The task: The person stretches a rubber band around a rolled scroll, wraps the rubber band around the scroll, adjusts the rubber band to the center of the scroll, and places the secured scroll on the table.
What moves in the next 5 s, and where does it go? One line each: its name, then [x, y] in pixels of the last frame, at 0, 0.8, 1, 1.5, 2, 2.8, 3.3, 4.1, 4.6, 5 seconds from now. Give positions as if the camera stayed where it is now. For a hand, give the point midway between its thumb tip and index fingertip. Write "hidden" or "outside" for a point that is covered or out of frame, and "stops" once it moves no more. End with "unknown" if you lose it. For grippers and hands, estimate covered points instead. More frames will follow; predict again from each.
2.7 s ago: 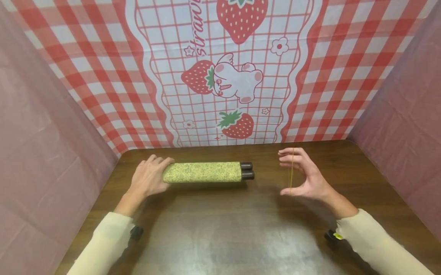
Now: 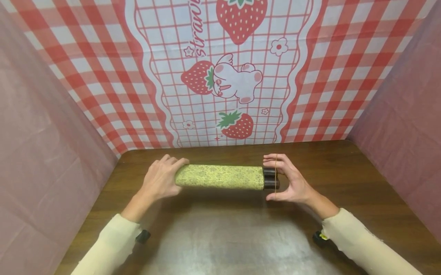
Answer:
rolled green patterned scroll: [217, 176] [220, 180] [220, 181] [220, 184] [219, 185] [218, 183] [216, 182] [214, 172] [209, 160] [211, 161]
thin yellow rubber band: [276, 176] [273, 175] [273, 175] [273, 173] [271, 173] [271, 173] [271, 175] [267, 173] [260, 174] [260, 175]
left hand: [188, 173] [192, 175] [193, 176] [195, 178] [194, 179] [192, 178] [191, 178] [186, 175] [179, 167] [180, 168]
right hand: [269, 180] [266, 179] [266, 179] [266, 178] [264, 177] [264, 174] [264, 172] [265, 185] [261, 198] [260, 197]

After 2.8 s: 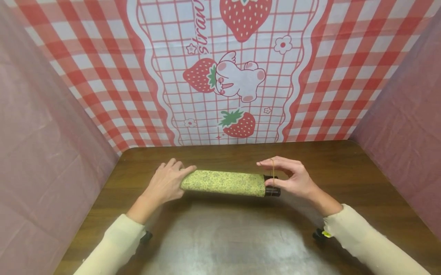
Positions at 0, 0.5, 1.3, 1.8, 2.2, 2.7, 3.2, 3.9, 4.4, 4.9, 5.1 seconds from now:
rolled green patterned scroll: [219, 183] [218, 182] [216, 171] [211, 159] [212, 160] [213, 160] [214, 159] [214, 150] [212, 147] [211, 142] [210, 143]
thin yellow rubber band: [274, 173] [273, 175] [270, 173] [263, 174] [263, 175] [265, 173] [266, 170] [262, 161] [264, 155] [259, 135] [258, 134]
left hand: [193, 177] [192, 177] [187, 174] [180, 166] [181, 167] [184, 169] [187, 172] [190, 170] [188, 166] [183, 159] [179, 157]
right hand: [266, 174] [266, 172] [267, 185] [263, 199] [262, 197] [258, 187] [259, 180] [277, 158] [282, 147] stops

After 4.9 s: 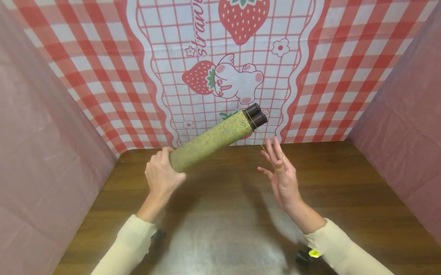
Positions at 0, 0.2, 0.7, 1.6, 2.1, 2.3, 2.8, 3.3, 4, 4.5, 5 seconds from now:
rolled green patterned scroll: [209, 144] [208, 144] [208, 147] [206, 158] [205, 171] [206, 175] [209, 180] stops
thin yellow rubber band: [257, 136] [257, 135] [258, 138] [261, 155] [268, 174] [268, 177] [269, 180] [271, 181] [268, 175] [264, 182] [263, 183]
left hand: [182, 161] [178, 158] [176, 157] [174, 159] [171, 160] [172, 162] [177, 165] [179, 168] [179, 172] stops
right hand: [279, 146] [278, 147] [276, 149] [277, 153] [267, 163] [266, 165] [268, 167] [264, 174] [262, 175] [267, 169] [270, 168]

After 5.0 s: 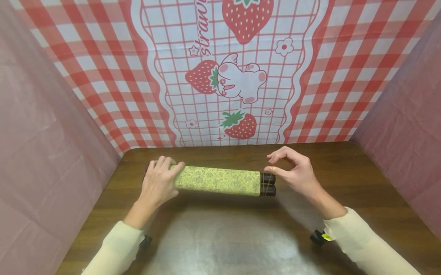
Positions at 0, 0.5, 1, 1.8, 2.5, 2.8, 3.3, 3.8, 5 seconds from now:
rolled green patterned scroll: [211, 180] [209, 179] [209, 180] [211, 179] [212, 178] [210, 178] [218, 180] [227, 181] [230, 178]
left hand: [183, 173] [182, 173] [182, 175] [185, 176] [185, 175] [184, 176] [190, 179] [196, 179] [196, 180]
right hand: [273, 167] [272, 168] [275, 172] [271, 175] [270, 176] [270, 174] [263, 180] [270, 181] [273, 176]

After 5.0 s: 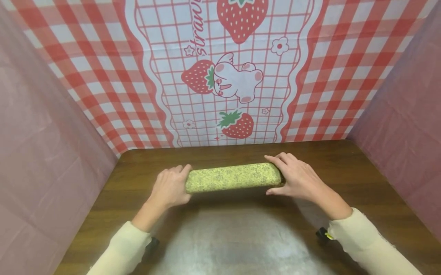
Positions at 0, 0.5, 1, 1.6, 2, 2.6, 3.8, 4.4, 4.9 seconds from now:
rolled green patterned scroll: [227, 178] [222, 175] [223, 175] [224, 178] [224, 177] [222, 172] [223, 169] stops
thin yellow rubber band: hidden [274, 167] [276, 166] [276, 170] [275, 168] [273, 161] [273, 157] stops
right hand: [270, 175] [278, 170] [281, 170] [283, 174] [281, 172] [278, 172] [275, 168] [275, 168] [281, 168]

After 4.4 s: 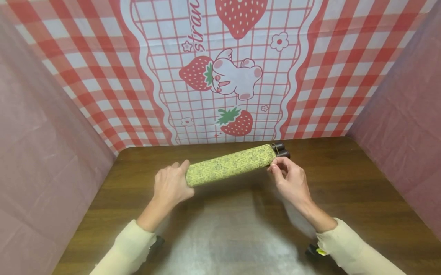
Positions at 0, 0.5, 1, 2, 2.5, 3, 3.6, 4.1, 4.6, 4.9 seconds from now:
rolled green patterned scroll: [225, 166] [222, 166] [222, 163] [226, 162] [226, 163] [224, 163] [222, 166] [220, 168] [219, 174] [219, 175]
thin yellow rubber band: [276, 154] [274, 153] [277, 151] [280, 148] [280, 149] [279, 149] [278, 151] [276, 156] [274, 165] [273, 167]
left hand: [190, 177] [187, 176] [186, 174] [189, 175] [186, 175] [187, 175] [186, 175] [182, 177] stops
right hand: [274, 166] [280, 166] [284, 165] [281, 163] [281, 163] [282, 161] [282, 161] [284, 160] [278, 165] [277, 171]

